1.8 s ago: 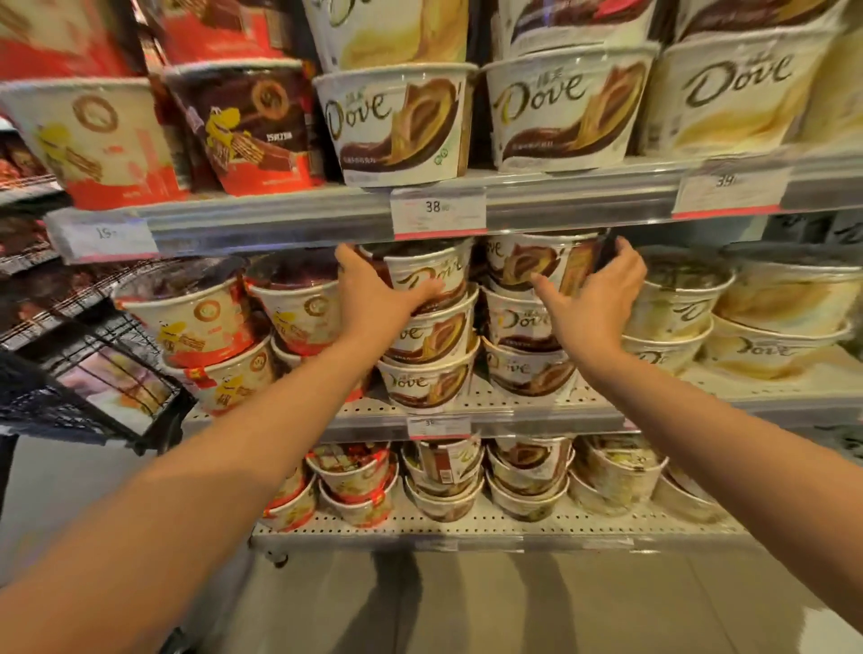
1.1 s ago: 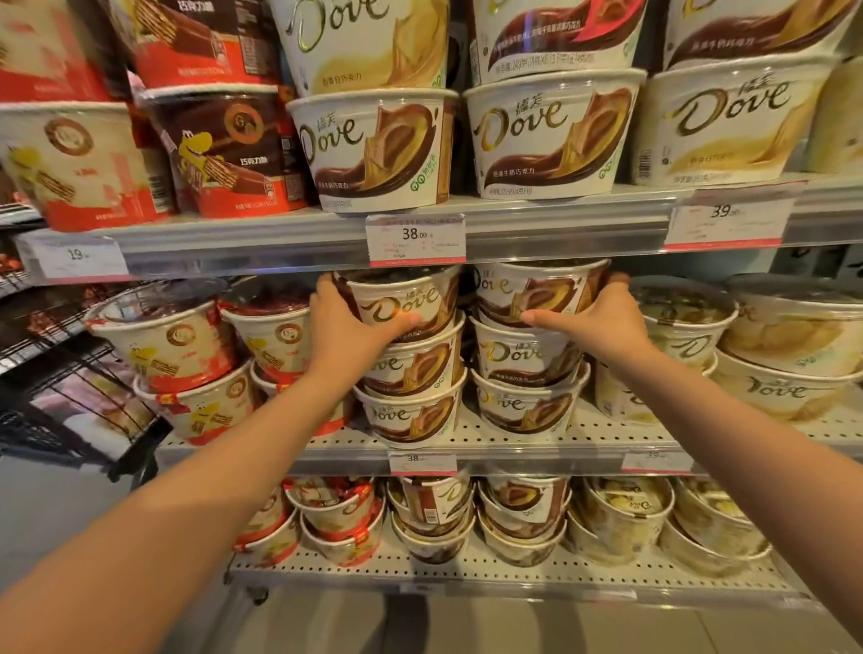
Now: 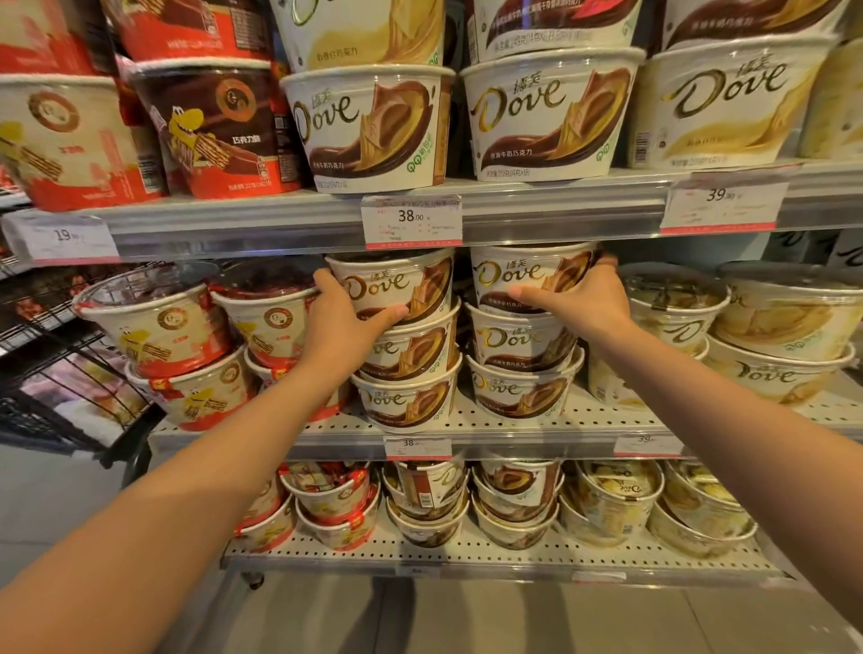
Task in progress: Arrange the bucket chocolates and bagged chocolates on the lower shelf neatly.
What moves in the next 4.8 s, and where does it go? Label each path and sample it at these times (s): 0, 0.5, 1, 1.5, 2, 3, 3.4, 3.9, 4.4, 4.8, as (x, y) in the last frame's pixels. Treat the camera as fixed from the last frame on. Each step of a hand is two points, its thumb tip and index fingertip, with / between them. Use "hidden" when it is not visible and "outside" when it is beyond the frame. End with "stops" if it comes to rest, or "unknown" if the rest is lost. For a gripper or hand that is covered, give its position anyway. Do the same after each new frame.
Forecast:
brown and white Dove tub: (430, 483) (430, 483) (430, 483) (430, 483) (431, 476) (424, 471) (423, 469) (424, 467) (416, 469) (416, 469)
left hand: (403, 303)/(344, 272) (413, 345)/(335, 264) (410, 344)/(338, 278) (421, 494)/(403, 493) (462, 479)/(401, 450) (441, 464)/(393, 439) (417, 456)/(406, 438) (420, 463)/(394, 441) (584, 522)/(585, 505) (601, 498)/(621, 468)
right hand: (502, 285)/(572, 270) (514, 291)/(581, 264) (516, 295)/(590, 258) (547, 481)/(542, 491) (493, 472)/(560, 450) (512, 452)/(528, 435) (519, 461)/(532, 438) (534, 461)/(549, 450) (699, 503)/(698, 470) (717, 514)/(711, 470)

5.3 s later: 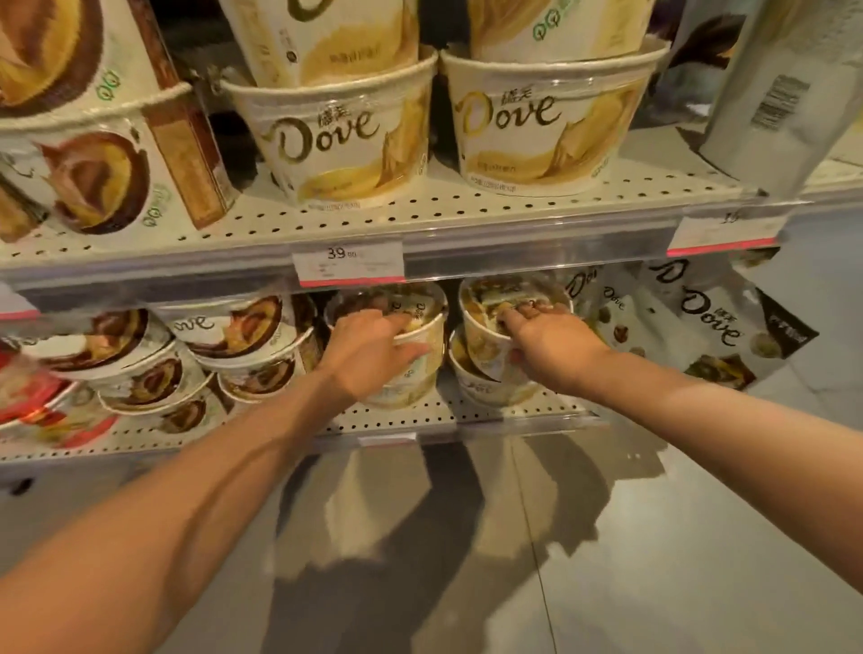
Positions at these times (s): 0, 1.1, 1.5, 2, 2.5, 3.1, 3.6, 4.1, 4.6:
yellow Dove tub: (510, 324) (512, 325) (504, 324) (507, 324) (508, 323) (539, 321) stops
brown and white Dove bag: (623, 324) (623, 324) (623, 324) (623, 324) (623, 324) (623, 324) (630, 356) (638, 346) (645, 357)
brown and white Dove bag: (721, 337) (721, 337) (721, 337) (721, 337) (721, 337) (694, 360) (689, 334) (704, 337) (695, 330)
left hand: (429, 341)/(413, 314) (377, 346)/(406, 304) (387, 344)/(401, 307) (385, 354)/(398, 320) (376, 357)/(398, 320) (574, 337)/(587, 309) (646, 313)/(634, 317) (658, 304)/(644, 313) (650, 303)/(665, 315)
right hand: (517, 344)/(506, 320) (517, 342)/(494, 309) (521, 345)/(491, 308) (530, 352)/(500, 318) (531, 346)/(499, 315) (709, 305)/(689, 281) (756, 307)/(763, 315) (756, 283)/(756, 293) (756, 282)/(751, 285)

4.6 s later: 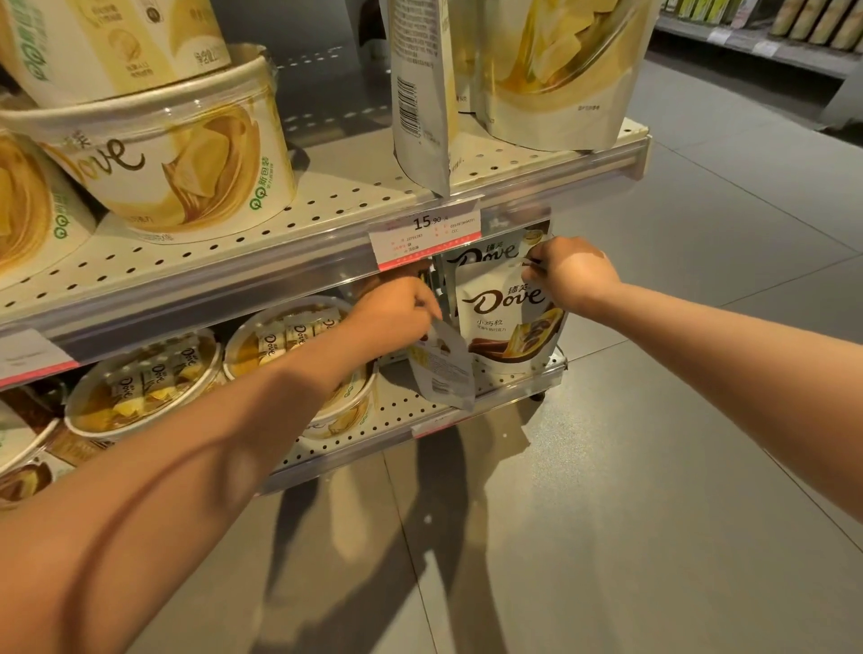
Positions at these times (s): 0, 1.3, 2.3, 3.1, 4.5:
brown and white Dove bag: (442, 357) (422, 337) (420, 344) stops
yellow and white Dove bag: (423, 88) (423, 88) (423, 88) outside outside
yellow and white Dove bag: (560, 57) (560, 57) (560, 57) (568, 29) outside
left hand: (422, 307)/(443, 315) (397, 305)/(381, 282) (419, 292)/(416, 283) (383, 58)/(365, 14) (385, 121)/(333, 85)
right hand: (525, 261)/(528, 264) (556, 278)/(556, 275) (605, 181)/(601, 188) outside (619, 12)/outside

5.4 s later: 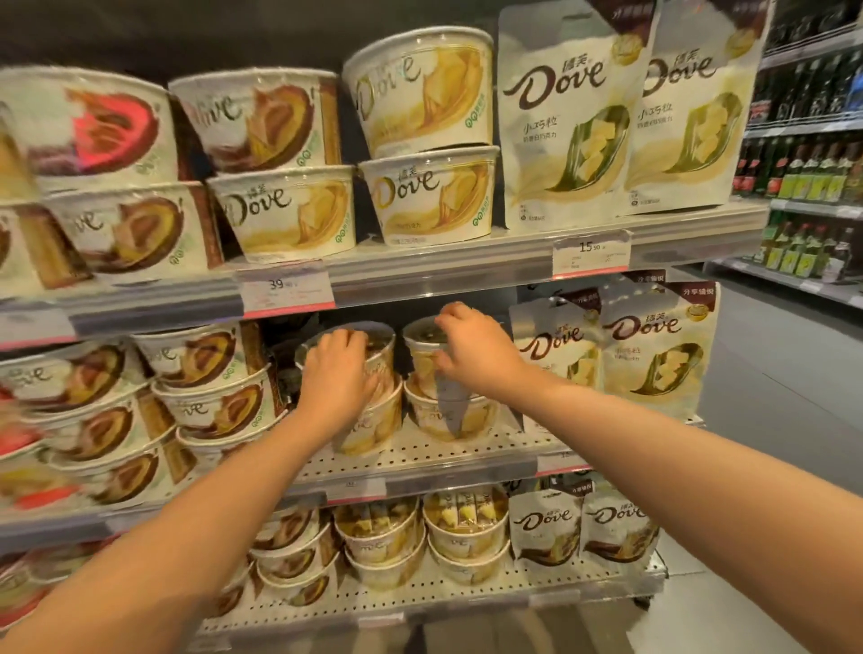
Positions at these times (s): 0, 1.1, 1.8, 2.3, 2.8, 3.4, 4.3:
brown and white Dove tub: (263, 121) (263, 121) (263, 121) (263, 121) (263, 121) (263, 121) (257, 105)
left hand: (377, 371)/(363, 339) (359, 384)/(361, 370) (350, 389)/(358, 359) (350, 382)/(361, 367) (347, 375)/(360, 349) (341, 277)/(331, 293) (277, 109)/(291, 81)
right hand: (436, 346)/(432, 315) (426, 372)/(430, 335) (447, 372)/(432, 349) (447, 371)/(436, 355) (451, 364)/(438, 345) (402, 217)/(396, 219) (419, 110)/(410, 85)

